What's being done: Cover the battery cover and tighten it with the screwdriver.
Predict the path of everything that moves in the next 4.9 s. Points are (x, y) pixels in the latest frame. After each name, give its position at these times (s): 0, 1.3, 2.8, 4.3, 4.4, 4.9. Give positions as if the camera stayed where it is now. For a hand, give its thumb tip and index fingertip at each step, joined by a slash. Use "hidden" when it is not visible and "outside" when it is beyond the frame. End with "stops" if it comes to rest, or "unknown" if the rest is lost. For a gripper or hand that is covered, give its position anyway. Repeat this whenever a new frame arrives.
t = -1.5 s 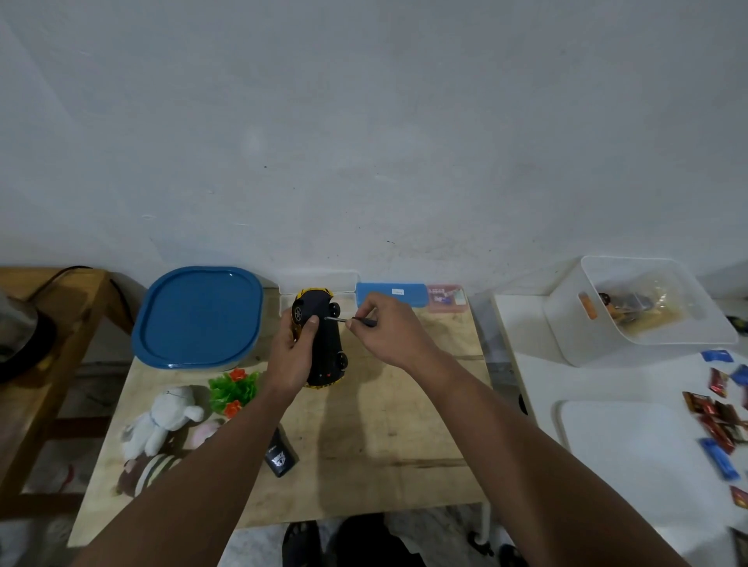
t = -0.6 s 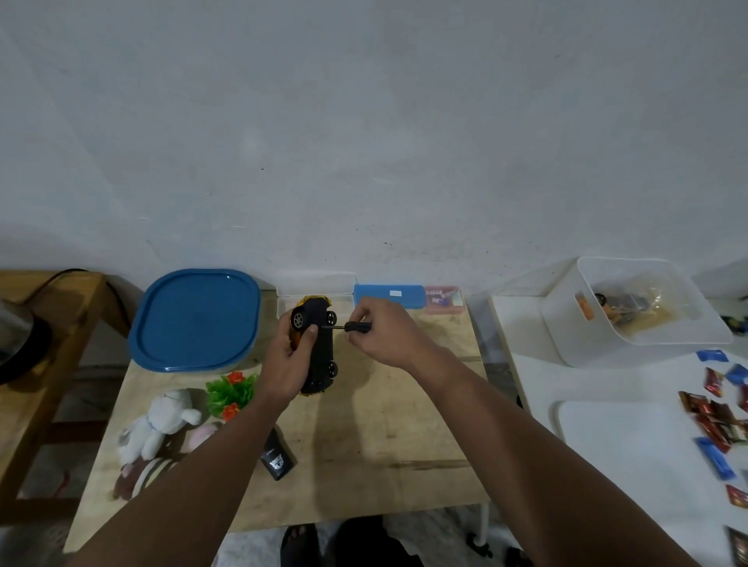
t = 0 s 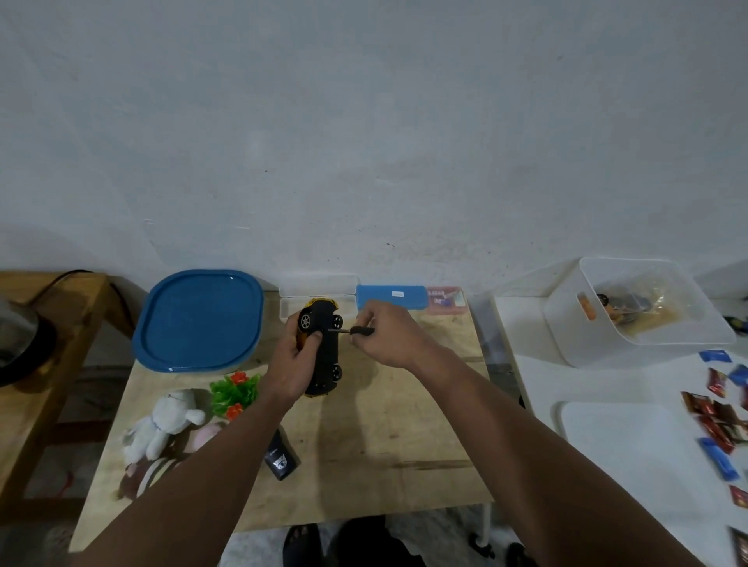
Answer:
yellow toy car: (320, 346) (322, 348) (338, 342) (341, 348) (340, 346) (357, 368)
small black screwdriver: (354, 331) (347, 330) (376, 321) (372, 332) (378, 331) (404, 336)
left hand: (314, 332)/(315, 311) (317, 333)/(319, 312) (332, 327)/(335, 311) (338, 330)/(339, 315) (337, 328)/(336, 316) (368, 356)/(349, 335)
right hand: (349, 336)/(360, 328) (346, 324)/(359, 325) (365, 324)/(375, 318) (373, 317)/(378, 329) (380, 316)/(383, 327) (407, 328)/(410, 344)

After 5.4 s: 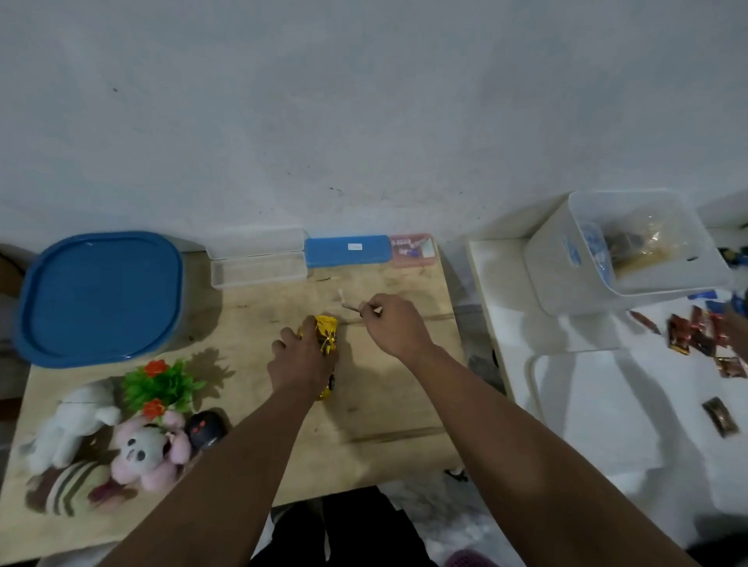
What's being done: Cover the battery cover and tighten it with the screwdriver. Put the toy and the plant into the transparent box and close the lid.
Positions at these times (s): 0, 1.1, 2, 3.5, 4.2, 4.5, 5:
yellow toy car: (326, 354) (301, 370) stops
small black screwdriver: (360, 310) (246, 258) (244, 264) (244, 264) (244, 264) hidden hidden
clear pencil case: (257, 258) (257, 258) (242, 260) (217, 266) (217, 266) hidden hidden
blue square lid: (99, 298) (99, 298) (99, 298) (107, 294) (70, 285) (42, 218) (256, 279)
left hand: (337, 350)/(309, 322) (249, 290)/(211, 262) (243, 276)/(208, 256) (15, 351)/(12, 328) (5, 351)/(29, 341) (46, 352)/(37, 345) (51, 360)/(43, 356)
right hand: (364, 305)/(366, 316) (269, 261)/(261, 259) (271, 257)/(263, 239) (154, 342)/(124, 330) (93, 331)/(68, 320) (70, 242)/(64, 224) (286, 279)/(292, 264)

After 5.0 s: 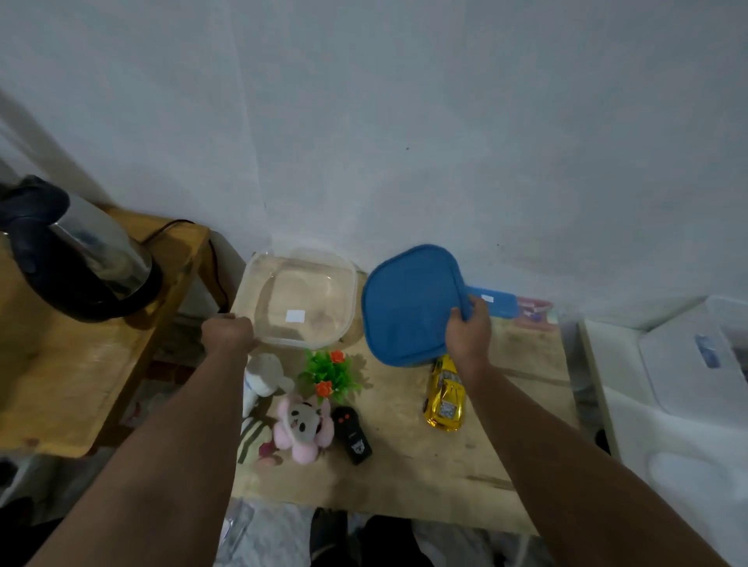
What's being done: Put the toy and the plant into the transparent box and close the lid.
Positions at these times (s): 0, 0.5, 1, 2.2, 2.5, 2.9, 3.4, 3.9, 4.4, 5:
blue square lid: (415, 305) (401, 328) stops
white plush toy: (264, 379) (264, 379) (264, 379) (224, 412) (194, 294) (279, 264) (288, 287) stops
brown striped plush toy: (254, 440) (254, 440) (254, 440) (231, 469) (216, 353) (296, 296) (298, 326) stops
pink plush toy: (303, 427) (303, 427) (303, 427) (273, 419) (289, 323) (315, 280) (322, 306) stops
small artificial plant with orange flowers: (328, 373) (328, 373) (328, 373) (328, 373) (328, 373) (328, 373) (322, 375) (316, 373) (318, 367) (314, 264)
left hand: (246, 328)/(237, 323) (250, 326)/(241, 328) (255, 417)/(237, 348) (242, 510)/(236, 437) (232, 386)/(206, 333) (311, 317)/(292, 280) (246, 314)/(233, 301) (249, 322)/(232, 306) (244, 319)/(233, 311) (237, 308)/(238, 302)
right hand: (457, 310)/(461, 299) (436, 331)/(459, 311) (314, 387)/(307, 383) (280, 442)/(276, 409) (283, 343)/(292, 320) (308, 284)/(313, 263) (315, 370)/(327, 347) (311, 391)/(318, 365) (305, 387)/(320, 361) (313, 281)/(320, 259)

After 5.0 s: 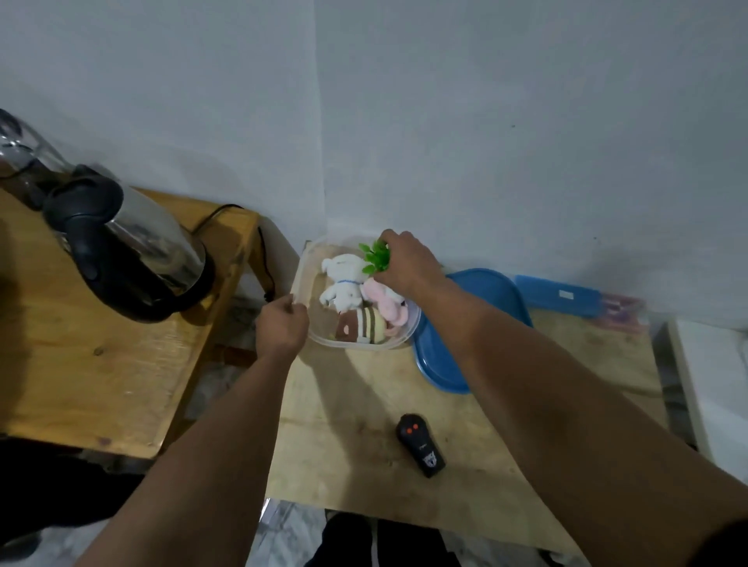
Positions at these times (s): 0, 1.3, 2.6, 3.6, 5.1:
small artificial plant with orange flowers: (375, 257) (379, 278) stops
black remote control: (420, 444) (405, 436) hidden hidden (393, 272)
left hand: (296, 305)/(294, 297) (300, 317)/(293, 295) (318, 268)/(318, 264) (322, 259)/(323, 259) (289, 286)/(293, 289)
right hand: (377, 278)/(383, 252) (396, 458)/(403, 412) (391, 257)/(380, 243) (388, 257)/(386, 256) (490, 309)/(523, 293)

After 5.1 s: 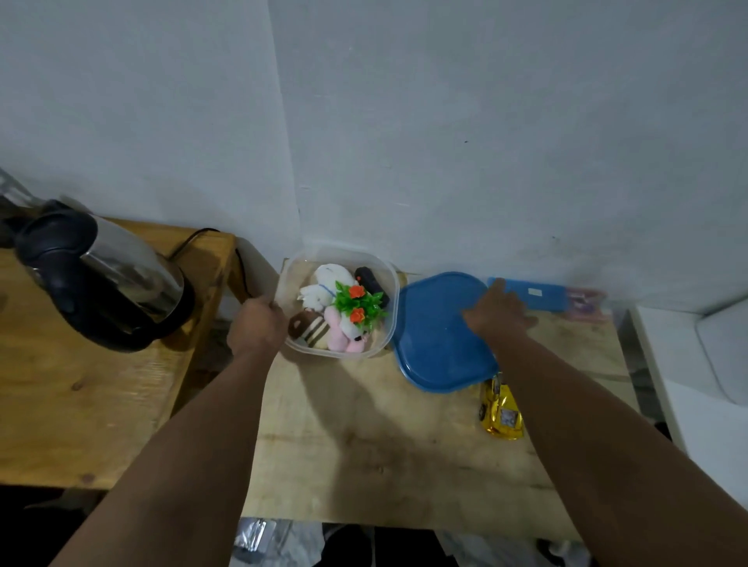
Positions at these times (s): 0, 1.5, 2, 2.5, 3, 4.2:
blue square lid: (445, 331) (337, 303) (341, 307) (345, 308) (342, 309) (348, 311)
left hand: (270, 304)/(274, 307) (273, 330)/(279, 323) (280, 318)/(279, 326) (285, 317)/(284, 331) (283, 310)/(274, 289) (296, 296)/(280, 275)
right hand: (465, 311)/(495, 293) (333, 359)/(320, 343) (337, 374)/(327, 355) (339, 343)/(350, 305) (345, 321)/(380, 266) (394, 311)/(399, 320)

